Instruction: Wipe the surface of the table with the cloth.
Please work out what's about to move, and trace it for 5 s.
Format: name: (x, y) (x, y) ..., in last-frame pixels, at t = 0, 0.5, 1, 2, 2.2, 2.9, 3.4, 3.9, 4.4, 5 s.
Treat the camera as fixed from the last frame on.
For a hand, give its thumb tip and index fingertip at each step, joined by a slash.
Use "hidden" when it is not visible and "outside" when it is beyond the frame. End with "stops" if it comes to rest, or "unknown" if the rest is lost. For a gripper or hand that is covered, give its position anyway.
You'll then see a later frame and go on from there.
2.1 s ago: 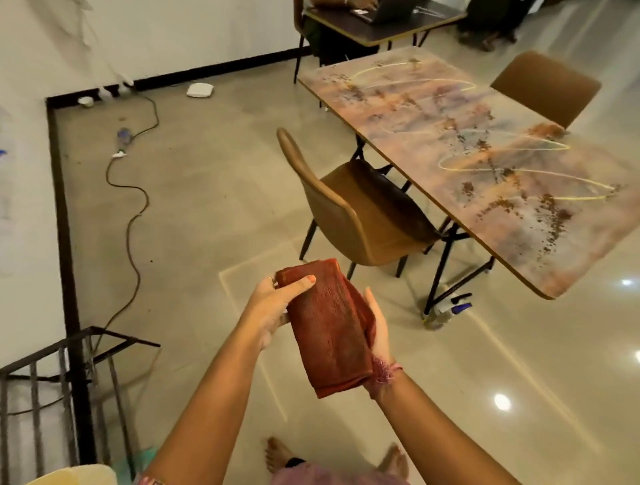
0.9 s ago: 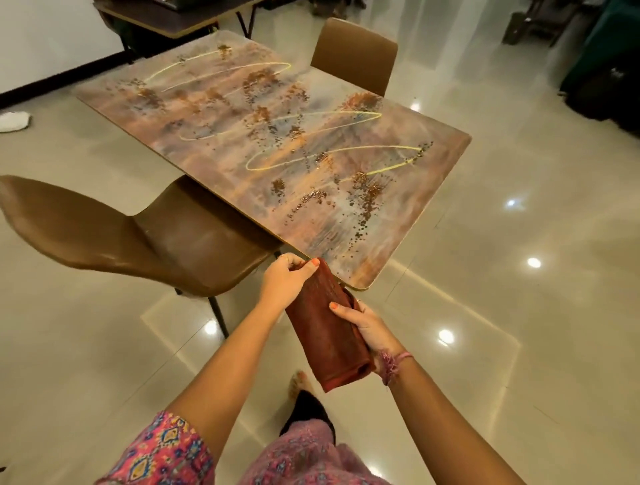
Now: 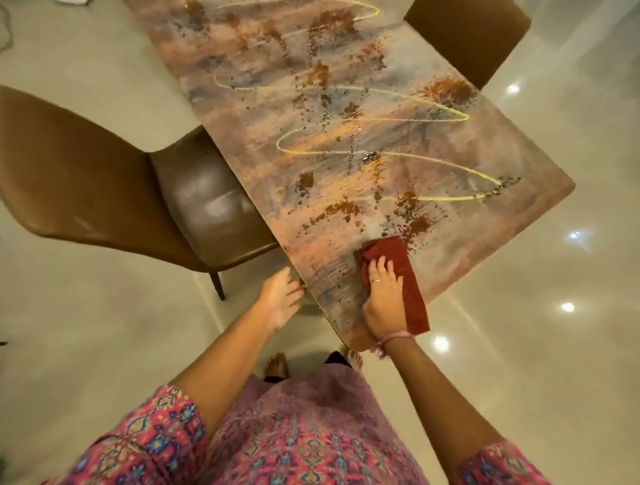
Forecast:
folded red cloth: (393, 284) (424, 277) (399, 294) (329, 281) (362, 315) (388, 293) (338, 293) (304, 209) (351, 203) (411, 261)
left hand: (290, 270)/(287, 280) (298, 282)/(309, 281) (300, 288)/(316, 285) (273, 287)/(313, 294) (272, 285)/(313, 289) (286, 283)/(314, 289) (268, 286)/(309, 288) (268, 283)/(311, 291) (288, 280)/(306, 282) (279, 274)/(284, 269)
right hand: (375, 292)/(375, 256) (420, 290)/(392, 269) (399, 309)/(363, 296) (338, 303)/(302, 283) (374, 335)/(337, 324) (388, 322)/(358, 298) (342, 321)/(309, 300) (297, 228)/(276, 209) (345, 216)/(329, 198) (391, 278)/(385, 245)

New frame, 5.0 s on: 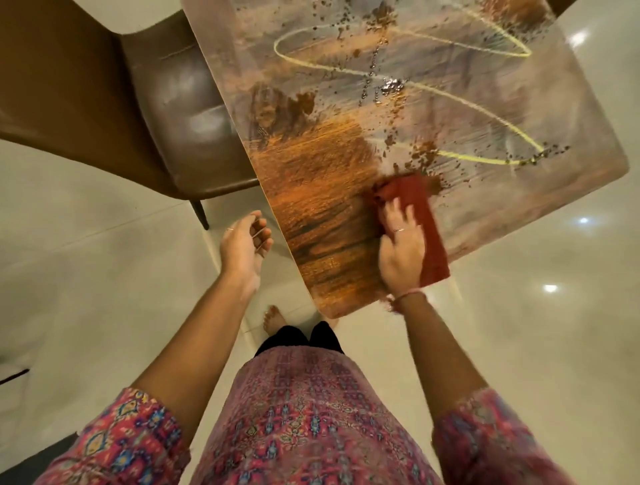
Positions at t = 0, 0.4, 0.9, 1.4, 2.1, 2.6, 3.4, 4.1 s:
folded red cloth: (412, 228) (460, 232) (444, 243) (440, 253) (432, 184) (393, 178) (419, 221) (528, 164)
left hand: (253, 217)/(260, 213) (263, 210)/(273, 208) (325, 217)/(335, 217) (383, 263)/(350, 199) (381, 262)/(350, 197) (380, 261)/(351, 195) (384, 260)/(352, 197) (425, 212)/(393, 201)
right hand: (384, 243)/(386, 203) (448, 246)/(441, 215) (428, 237)/(435, 209) (424, 264)/(401, 236) (410, 175)/(407, 150) (374, 189)/(352, 164) (402, 233)/(377, 205) (504, 155)/(498, 135)

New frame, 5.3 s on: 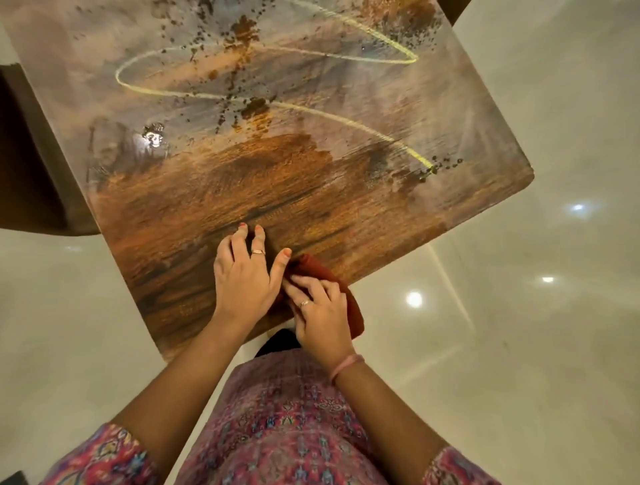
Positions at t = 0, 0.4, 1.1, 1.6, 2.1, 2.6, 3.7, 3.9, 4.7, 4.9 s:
folded red cloth: (326, 296) (447, 217) (449, 194) (408, 180) (365, 220) (403, 231) (454, 222) (472, 200) (490, 103) (478, 135)
left hand: (282, 253)/(253, 233) (290, 258)/(255, 229) (295, 266)/(254, 227) (294, 267)/(254, 231) (299, 265)/(257, 225) (378, 234)/(335, 199) (401, 217)/(363, 193) (403, 216)/(363, 195) stops
right hand: (296, 304)/(283, 278) (438, 194)/(441, 181) (429, 175)/(444, 150) (393, 179)/(381, 145) (333, 224)/(318, 196) (378, 246)/(353, 216) (439, 245)/(421, 216) (458, 220)/(444, 196) (473, 103)/(464, 83) (452, 134)/(443, 114)

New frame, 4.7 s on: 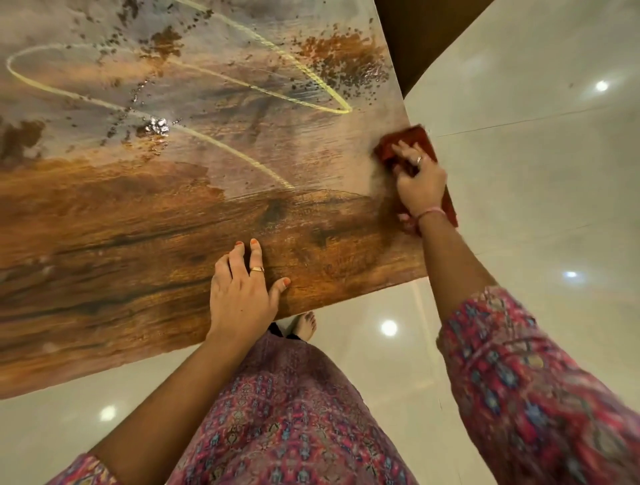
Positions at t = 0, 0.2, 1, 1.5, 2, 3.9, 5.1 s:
folded red cloth: (416, 177) (390, 209) (346, 257) (361, 182) (364, 168) (226, 196) (393, 116)
left hand: (283, 278)/(249, 243) (284, 276)/(250, 241) (286, 276)/(261, 238) (287, 276)/(262, 236) (285, 277)/(259, 235) (227, 242)/(144, 191) (345, 189)/(304, 152)
right hand: (399, 173)/(394, 150) (363, 202)/(360, 178) (320, 257)/(314, 225) (341, 181)/(334, 146) (344, 164)/(337, 139) (212, 207)/(172, 181) (380, 128)/(357, 104)

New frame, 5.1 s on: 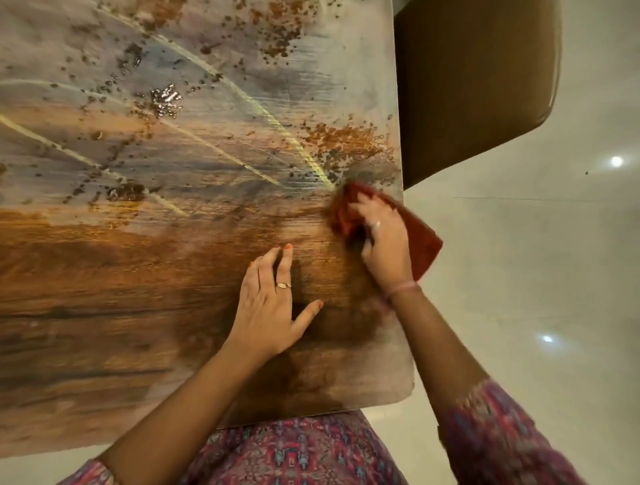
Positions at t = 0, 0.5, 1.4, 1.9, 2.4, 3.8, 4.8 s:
folded red cloth: (386, 230) (396, 263) (394, 236) (356, 270) (355, 167) (300, 120) (332, 151)
left hand: (316, 305)/(283, 252) (330, 293)/(288, 249) (333, 295)/(289, 248) (326, 281)/(284, 251) (316, 301)/(278, 257) (253, 280)/(222, 241) (251, 290)/(223, 250)
right hand: (371, 238)/(352, 208) (389, 271)/(375, 239) (383, 242)/(365, 216) (337, 281)/(311, 253) (343, 176)/(321, 139) (287, 124)/(258, 90) (324, 155)/(298, 119)

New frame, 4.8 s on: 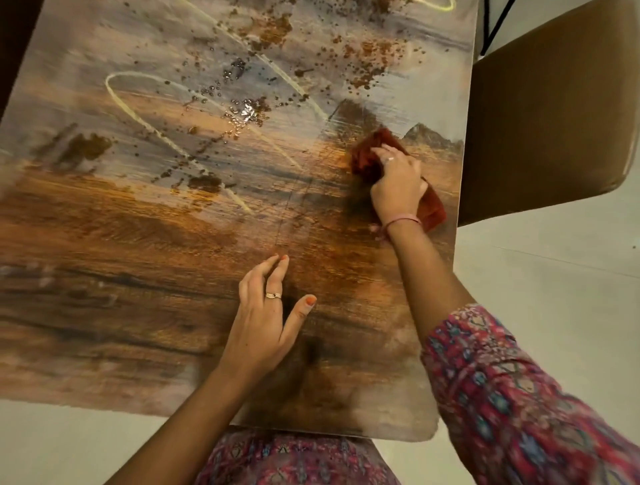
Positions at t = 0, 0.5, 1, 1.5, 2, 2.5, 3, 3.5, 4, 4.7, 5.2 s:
folded red cloth: (398, 180) (363, 154) (317, 187) (225, 206) (206, 222) (236, 248) (264, 222) (343, 205) (168, 230) (132, 214) (193, 119)
left hand: (311, 294)/(286, 252) (272, 296)/(247, 259) (200, 273)/(193, 236) (110, 243)/(120, 208) (94, 230)/(111, 198) (102, 225)/(120, 194) (116, 232)/(134, 201) (107, 233)/(126, 204) (86, 229)/(106, 195) (54, 221)/(68, 187) (31, 236)/(42, 198)
right hand: (390, 182)/(372, 146) (352, 149)/(329, 126) (310, 187)/(286, 157) (211, 202)/(194, 178) (187, 223)/(174, 198) (219, 251)/(219, 224) (255, 223)/(250, 187) (333, 193)/(340, 168) (135, 243)/(124, 217) (102, 215)/(93, 182) (172, 107)/(169, 76)

